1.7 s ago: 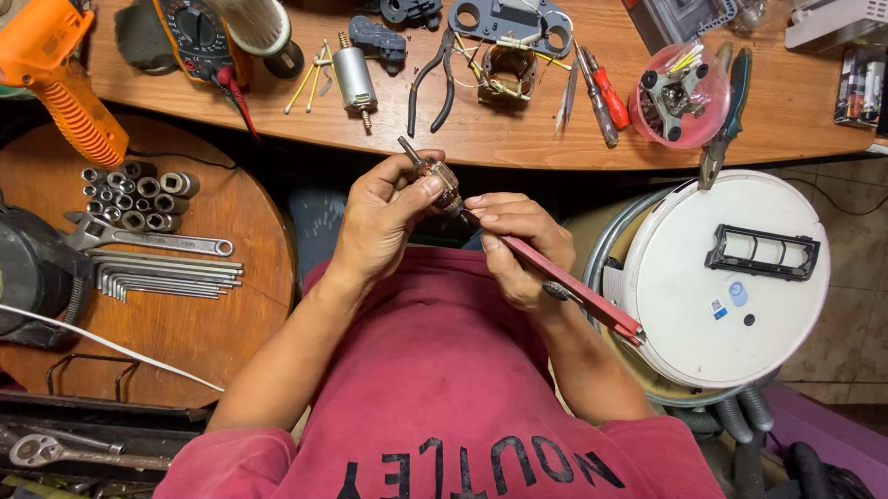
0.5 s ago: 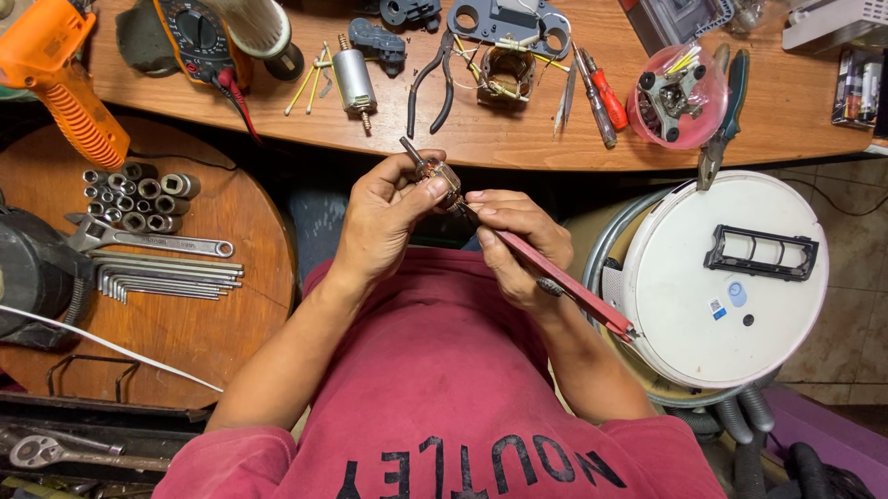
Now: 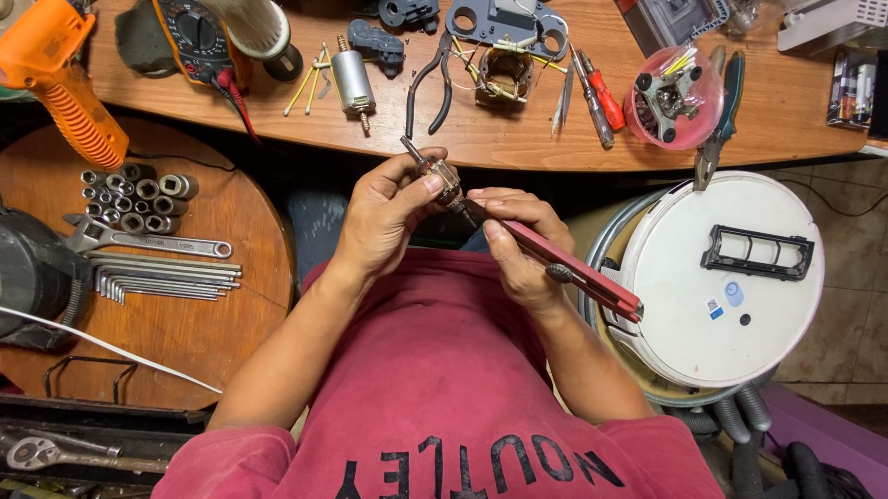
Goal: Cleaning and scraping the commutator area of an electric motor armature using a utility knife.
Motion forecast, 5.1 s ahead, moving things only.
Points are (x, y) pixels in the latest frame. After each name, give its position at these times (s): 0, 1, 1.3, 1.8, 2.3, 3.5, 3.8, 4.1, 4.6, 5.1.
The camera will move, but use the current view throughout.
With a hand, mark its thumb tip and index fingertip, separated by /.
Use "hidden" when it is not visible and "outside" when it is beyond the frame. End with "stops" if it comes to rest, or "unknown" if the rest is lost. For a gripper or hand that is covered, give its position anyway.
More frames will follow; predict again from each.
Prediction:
red utility knife: (562, 263) (551, 264) (569, 247) (567, 238) (564, 244) (563, 256) stops

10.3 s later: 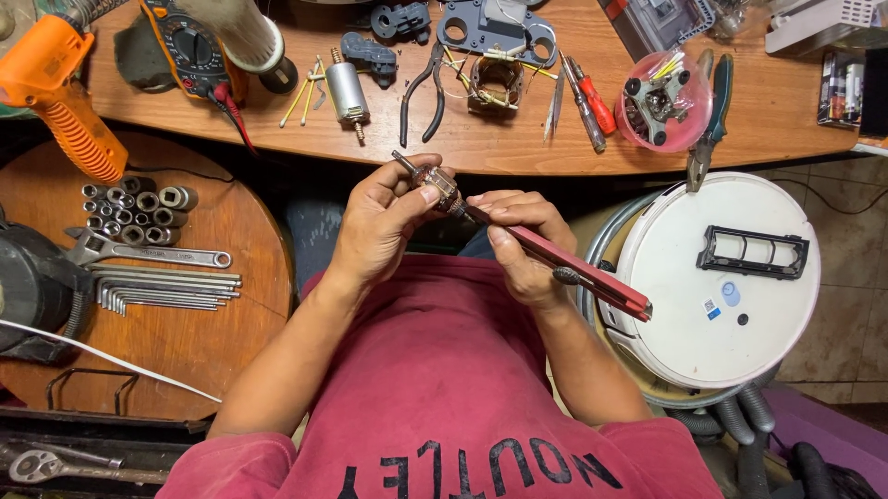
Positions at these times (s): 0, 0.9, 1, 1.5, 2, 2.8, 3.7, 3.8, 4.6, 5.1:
right hand: (491, 226)/(495, 219) (484, 227)/(487, 218) stops

